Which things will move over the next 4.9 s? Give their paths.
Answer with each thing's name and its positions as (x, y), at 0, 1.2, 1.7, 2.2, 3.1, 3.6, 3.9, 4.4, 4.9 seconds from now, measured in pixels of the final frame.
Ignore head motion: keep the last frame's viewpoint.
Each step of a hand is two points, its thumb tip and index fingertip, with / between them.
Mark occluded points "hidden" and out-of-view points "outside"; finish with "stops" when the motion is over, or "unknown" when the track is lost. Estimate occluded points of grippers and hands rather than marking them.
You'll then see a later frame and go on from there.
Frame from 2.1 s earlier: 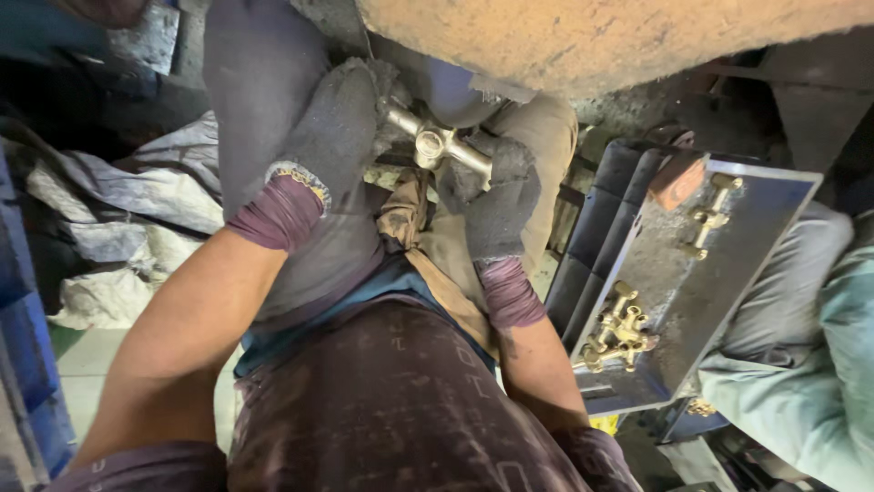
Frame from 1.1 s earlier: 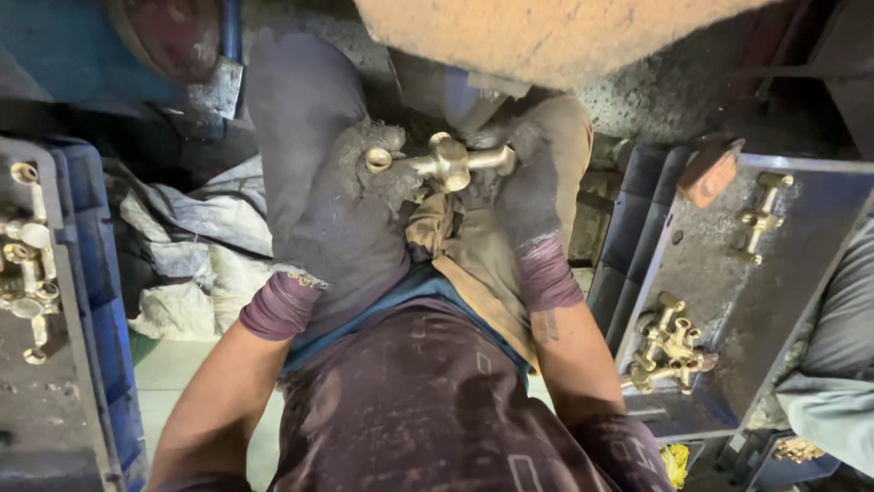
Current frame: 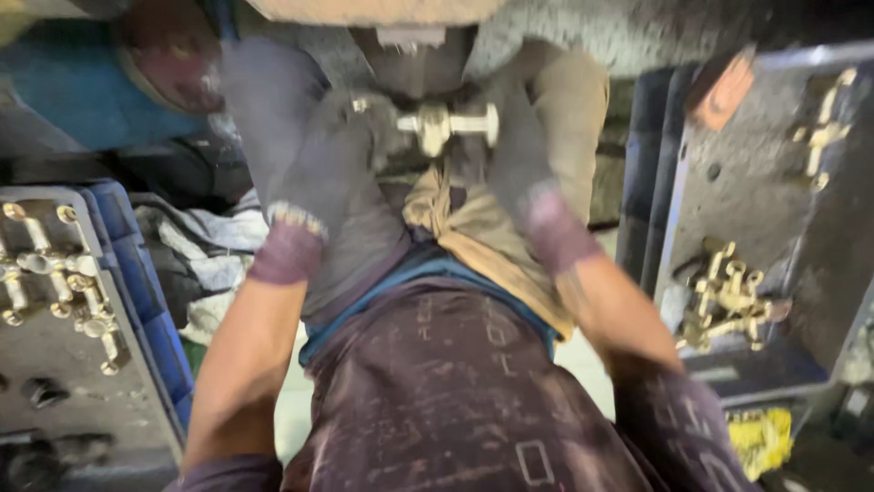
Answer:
brass faucet body: (433, 126) (446, 346) (481, 318) (466, 245) (432, 121) (443, 123) (446, 116) (470, 159) (449, 122)
left hand: (373, 145)/(380, 139) (368, 362)/(365, 319) (421, 333)/(418, 301) (434, 292)/(415, 244) (426, 125)/(397, 86) (377, 85)/(371, 60) (379, 85)/(373, 60) (328, 114)/(304, 73) (357, 83)/(373, 52)
right hand: (511, 92)/(475, 102) (508, 329)/(507, 285) (503, 303)/(501, 277) (482, 226)/(514, 187) (457, 73)/(435, 89) (481, 90)/(460, 110) (503, 89)/(481, 102) (520, 176)/(520, 158) (520, 102)/(481, 125)

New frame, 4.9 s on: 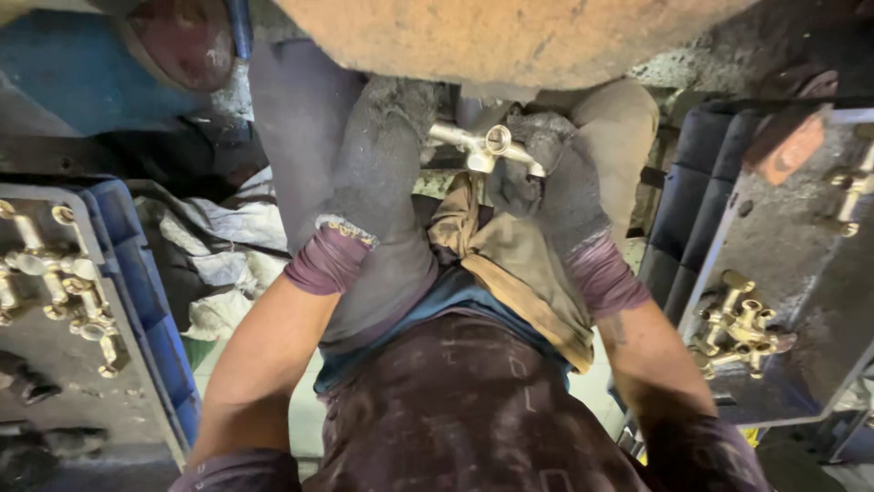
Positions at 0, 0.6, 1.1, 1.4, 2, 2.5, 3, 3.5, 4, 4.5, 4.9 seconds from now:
brass faucet body: (486, 145) (468, 133) (526, 303) (538, 356) (509, 384) (455, 241) (448, 152) (444, 135) (450, 120) (454, 171) (456, 137)
left hand: (390, 92)/(410, 59) (404, 104)/(415, 71) (480, 355)/(485, 288) (505, 449)/(526, 387) outside/(503, 457) (385, 189)/(388, 171) (413, 81)/(428, 95) (416, 144)/(412, 121) (397, 128)/(396, 131) (388, 176)/(394, 157) (395, 170)/(396, 129)
right hand: (565, 131)/(522, 152) (509, 114)/(500, 141) (539, 274)/(524, 262) (543, 289)/(523, 264) (525, 291)/(490, 260) (502, 303)/(508, 263) (455, 216)/(486, 166) (513, 155)/(520, 126) (527, 151)/(539, 112) (514, 159)/(524, 128) (519, 134)/(536, 103)

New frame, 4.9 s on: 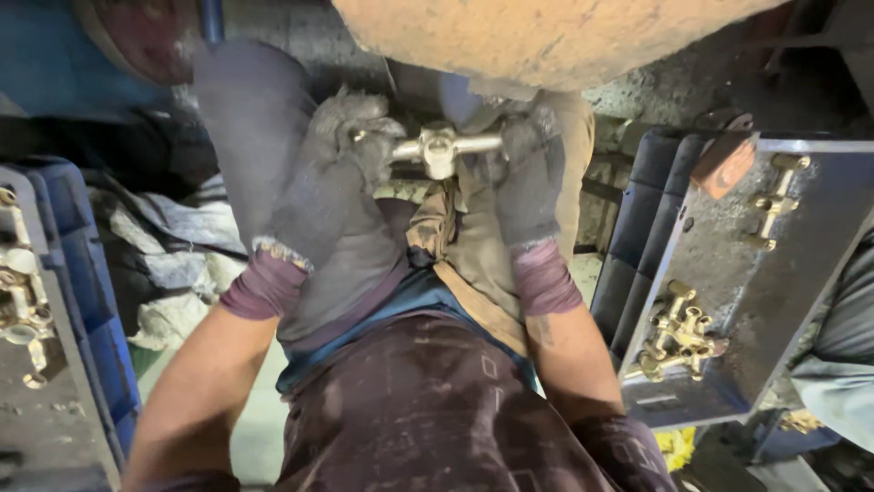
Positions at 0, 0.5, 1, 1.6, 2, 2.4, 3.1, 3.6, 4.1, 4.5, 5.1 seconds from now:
brass faucet body: (438, 148) (428, 149) (434, 128) (470, 290) (410, 293) (396, 303) (388, 303) (383, 285) (385, 286) (382, 288) (512, 322)
reddish-brown polishing compound bar: (724, 164) (724, 164) (724, 164) (724, 164) (734, 158) (630, 219) (460, 177) (793, 173) (783, 232) (783, 232) hidden
left hand: (380, 176)/(383, 136) (375, 162)/(389, 126) (386, 169)/(388, 160) (406, 239)/(421, 226) (347, 281)/(363, 250) (350, 288)/(357, 266) (320, 269)/(350, 247) (360, 282)/(351, 256) (337, 265)/(345, 233) (344, 275)/(350, 244) (449, 294)/(462, 303)
right hand: (496, 148)/(512, 120) (487, 152)/(514, 121) (478, 127)/(506, 92) (529, 320)/(541, 309) (734, 163)/(742, 179) (609, 194)/(598, 187) (457, 164)/(451, 158) (758, 167)/(744, 166) (602, 179)/(597, 188) (544, 116)/(524, 107) (560, 337)/(580, 278)

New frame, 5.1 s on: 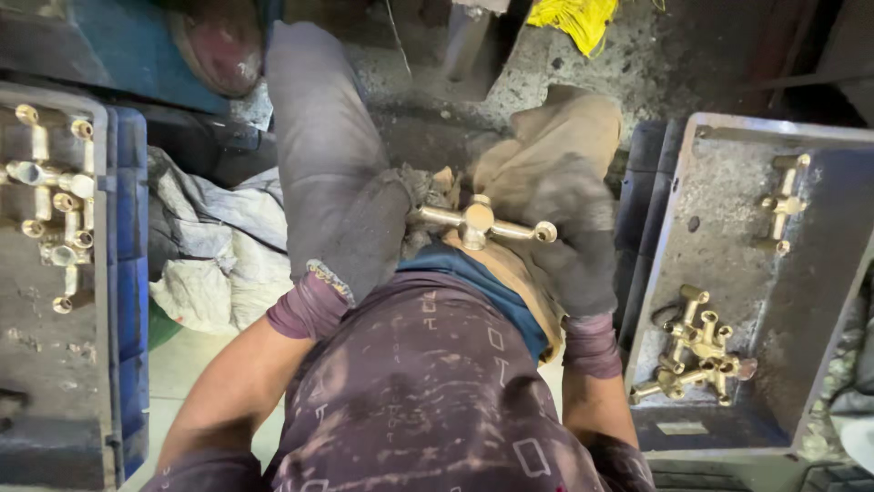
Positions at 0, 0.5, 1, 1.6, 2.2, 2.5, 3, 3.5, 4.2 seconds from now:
brass faucet body: (477, 221) (455, 218) (465, 166) (486, 108) (498, 101) (493, 102) (475, 107) (507, 213) (512, 293)
left hand: (417, 184)/(431, 201) (376, 178)/(400, 205) (391, 139)/(404, 148) (412, 110)/(433, 66) (416, 104)/(433, 59) (417, 108)/(431, 98) (382, 125)/(386, 108) (429, 170)/(444, 157) (439, 287)/(457, 227)
right hand: (525, 243)/(545, 190) (505, 233)/(509, 192) (514, 173)/(507, 160) (540, 98)/(538, 88) (562, 83)/(539, 100) (555, 82)/(526, 91) (529, 89)/(509, 90) (521, 231)/(540, 223) (543, 299)/(546, 278)

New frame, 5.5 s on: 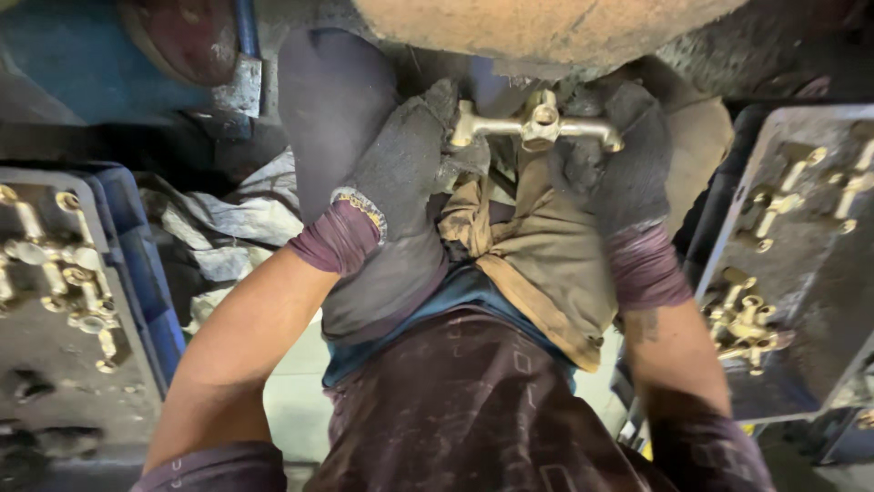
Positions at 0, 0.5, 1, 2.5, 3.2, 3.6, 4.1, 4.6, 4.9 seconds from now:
brass faucet body: (541, 126) (528, 112) (513, 113) (470, 207) (429, 107) (410, 105) (422, 110) (453, 239) (477, 305)
left hand: (472, 149)/(461, 82) (432, 144)/(444, 97) (421, 143)/(429, 120) (387, 200)/(381, 166) (346, 105)/(360, 96) (332, 79)/(360, 82) (364, 106)/(359, 103) (399, 275)/(382, 236) (423, 378)/(383, 307)
right hand: (579, 125)/(598, 103) (607, 77)/(567, 98) (586, 76)/(552, 95) (531, 200)/(549, 168) (525, 79)/(496, 99) (497, 102)/(479, 122) (496, 103)/(476, 129) (562, 193)/(509, 217) (519, 258)/(492, 254)

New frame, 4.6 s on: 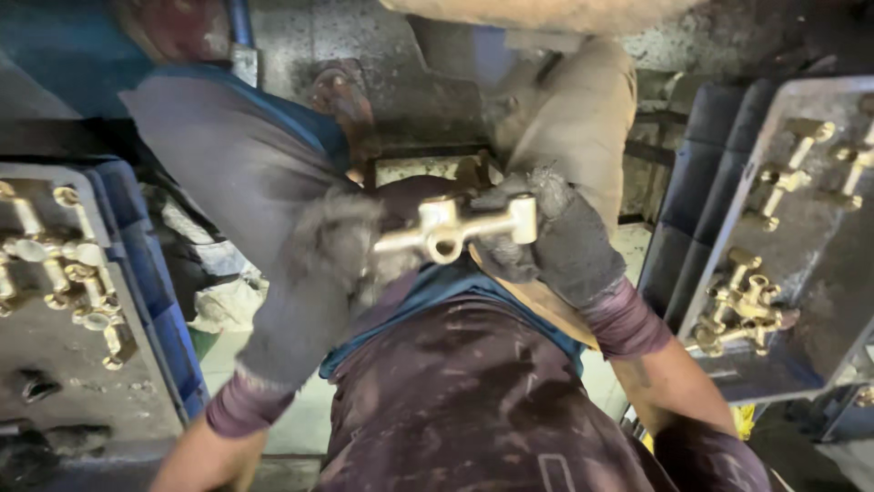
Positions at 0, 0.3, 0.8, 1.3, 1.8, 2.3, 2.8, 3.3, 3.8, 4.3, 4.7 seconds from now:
brass faucet body: (441, 230) (465, 294) (453, 223) (422, 116) (401, 104) (414, 114) (481, 240) (439, 209) (521, 229) (565, 246) (571, 253)
left hand: (387, 268)/(370, 228) (409, 368)/(364, 296) (383, 217)/(378, 179) (352, 122)/(347, 93) (348, 129)/(333, 91) (364, 122)/(360, 101) (401, 228)/(412, 186) (450, 232)/(473, 198) (534, 164)/(545, 157) (481, 198)/(496, 185) (463, 215)/(488, 171)
right hand: (551, 180)/(498, 206) (509, 247)/(482, 244) (527, 214)/(520, 186) (512, 61)/(482, 91) (490, 72)/(472, 109) (494, 85)/(473, 118) (499, 258)/(510, 242) (449, 216)/(466, 180) (501, 192)/(513, 166) (560, 237)/(571, 220) (620, 284)/(623, 273)

